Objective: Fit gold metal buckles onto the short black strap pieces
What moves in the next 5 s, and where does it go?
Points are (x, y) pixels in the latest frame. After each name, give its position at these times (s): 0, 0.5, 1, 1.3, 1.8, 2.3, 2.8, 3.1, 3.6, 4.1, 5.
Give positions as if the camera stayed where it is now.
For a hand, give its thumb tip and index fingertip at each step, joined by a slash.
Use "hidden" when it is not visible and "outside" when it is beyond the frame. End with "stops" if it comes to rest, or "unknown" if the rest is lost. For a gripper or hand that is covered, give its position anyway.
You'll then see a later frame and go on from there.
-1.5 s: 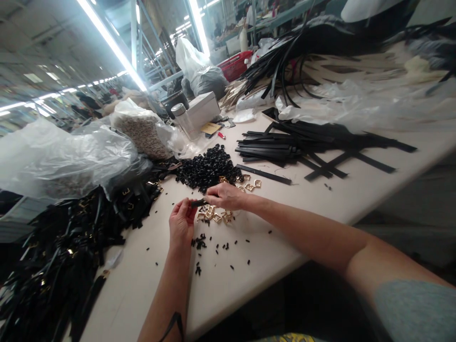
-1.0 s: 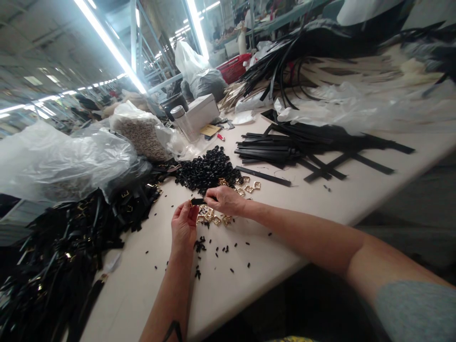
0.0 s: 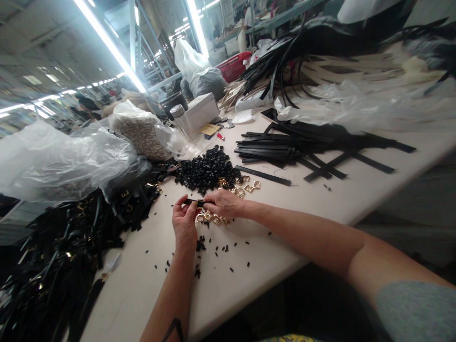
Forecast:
short black strap: (199, 202) (198, 205) (198, 204) (198, 203) (198, 204) (202, 204) (198, 208) (198, 205) (200, 211) (205, 212) (200, 189)
gold metal buckle: (195, 203) (195, 205) (199, 205) (200, 203) (202, 202) (202, 203) (204, 203) (204, 203) (205, 203) (205, 203) (199, 204)
left hand: (196, 202)/(187, 197) (195, 204)/(191, 205) (197, 205)/(194, 203) (198, 204)/(192, 204) (202, 205)/(197, 204) (198, 204)/(199, 199) (200, 208)/(197, 205) (202, 208)/(203, 204) (201, 207)/(206, 203) (207, 211)/(204, 206) (201, 204)/(202, 203)
right hand: (204, 206)/(207, 210) (205, 208)/(207, 210) (206, 206)/(208, 209) (204, 206)/(210, 209) (204, 207)/(208, 214) (203, 207)/(208, 212) (204, 205)/(214, 213) (203, 206)/(214, 212) (206, 207)/(213, 214) (206, 201)/(216, 206) (196, 204)/(199, 206)

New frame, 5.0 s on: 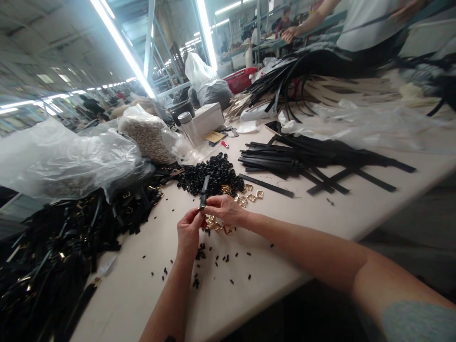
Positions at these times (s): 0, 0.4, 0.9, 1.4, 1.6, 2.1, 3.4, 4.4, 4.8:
short black strap: (204, 195) (201, 194) (207, 182) (202, 183) (201, 184) (200, 186) (192, 202) (189, 201) (186, 206)
gold metal buckle: (202, 210) (204, 210) (215, 195) hidden hidden hidden hidden hidden hidden
left hand: (204, 211)/(204, 210) (207, 211)/(207, 210) (189, 202)/(189, 202) (194, 193)/(194, 192) (191, 196)/(193, 195) (195, 201)/(196, 200) (196, 210)/(194, 209) stops
right hand: (200, 211)/(201, 212) (201, 205)/(201, 214) (211, 191)/(212, 199) (211, 194)/(213, 200) (211, 196)/(214, 202) (211, 196)/(213, 203) (205, 214)/(208, 220) (205, 212)/(205, 216) (206, 214)/(208, 218)

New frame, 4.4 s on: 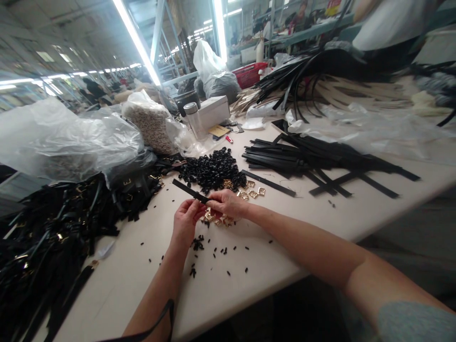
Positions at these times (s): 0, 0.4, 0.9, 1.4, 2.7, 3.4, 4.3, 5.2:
short black strap: (269, 182) (269, 182) (269, 182) (269, 182) (251, 174) (212, 206) (211, 203) (211, 207)
left hand: (199, 201)/(198, 201) (198, 199)/(197, 201) (202, 202)/(204, 201) (198, 200)/(199, 200) (194, 203)/(187, 194) (202, 206)/(202, 205) (201, 206)/(199, 198) (193, 202)/(195, 200)
right hand: (206, 204)/(206, 208) (207, 206)/(209, 210) (206, 207)/(210, 213) (208, 197)/(211, 199) (253, 175)/(255, 175) (211, 207)/(210, 206) stops

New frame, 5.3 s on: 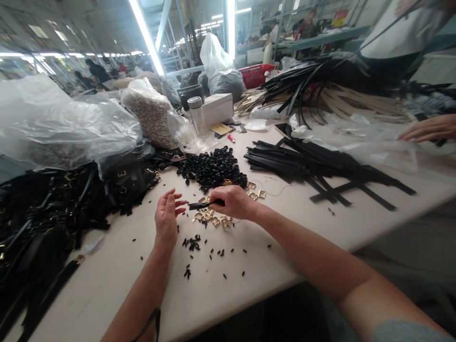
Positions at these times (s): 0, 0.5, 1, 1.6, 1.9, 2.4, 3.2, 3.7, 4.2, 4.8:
short black strap: (208, 203) (213, 202) (226, 197) (248, 188) (244, 190) (226, 199) (229, 202) (228, 203) (229, 198) (246, 190)
left hand: (175, 196)/(178, 192) (197, 203)/(194, 197) (193, 203)/(191, 193) (188, 184)/(188, 184) (188, 184)/(184, 186) (197, 197)/(197, 200) (205, 207)/(200, 205) (208, 206)/(206, 205) (199, 201)/(197, 202) (202, 196)/(200, 195)
right hand: (212, 205)/(212, 206) (209, 207)/(208, 202) (209, 201)/(214, 202) (222, 184)/(225, 186) (217, 190)/(220, 190) (207, 200)/(211, 200) (206, 205)/(211, 204) (204, 208)/(205, 200) (213, 196)/(218, 198) (221, 185)/(224, 187)

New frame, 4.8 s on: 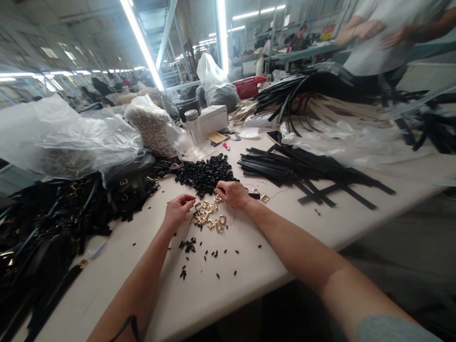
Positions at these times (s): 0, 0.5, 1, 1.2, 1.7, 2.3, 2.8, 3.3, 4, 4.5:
short black strap: (236, 194) (236, 195) (231, 197) (227, 199) (220, 203) (206, 206) (211, 209) (206, 206) (203, 208) (206, 206)
gold metal buckle: hidden (202, 205) (191, 204) (192, 205) (196, 205) (189, 203) (192, 203) (197, 204) (195, 207) (197, 204)
left hand: (197, 201)/(196, 200) (205, 207)/(202, 206) (193, 204)/(191, 205) (190, 202)/(189, 204) (200, 208)/(199, 206) (191, 202)/(188, 202) (194, 205)/(192, 199) (196, 204)/(195, 200) (195, 206)/(192, 201) (199, 204)/(192, 204)
right hand: (215, 190)/(218, 191) (214, 191)/(217, 193) (210, 195)/(213, 196) (209, 198)/(212, 200) (206, 202)/(205, 203) (203, 206)/(207, 211) (201, 203)/(205, 210) (201, 203)/(203, 210) (206, 211)/(204, 214) (201, 210)/(206, 213)

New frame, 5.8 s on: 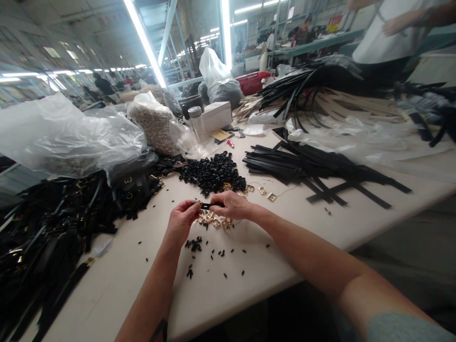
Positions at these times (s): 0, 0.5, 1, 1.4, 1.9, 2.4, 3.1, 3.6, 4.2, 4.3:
short black strap: (209, 206) (203, 206) (204, 206) (207, 201) (208, 213) (209, 210) (203, 181) (212, 165) (206, 177) (202, 178)
gold metal buckle: (201, 205) (206, 205) (207, 205) (209, 199) (209, 203) (210, 203) (207, 203) (221, 189) hidden hidden
left hand: (200, 204)/(198, 203) (209, 206)/(202, 207) (204, 206)/(202, 205) (197, 202)/(203, 203) (207, 210)/(208, 203) (210, 211)/(210, 211) (210, 204)/(209, 203) (189, 194)/(188, 196) (205, 197)/(205, 194) (204, 199)/(201, 196)
right hand: (213, 209)/(213, 212) (210, 209)/(211, 212) (211, 208)/(211, 211) (212, 201)/(214, 205) (211, 210)/(214, 213) (211, 203)/(213, 202) (206, 200)/(204, 203) (217, 182)/(220, 186) (213, 191)/(216, 195) (211, 195)/(214, 198)

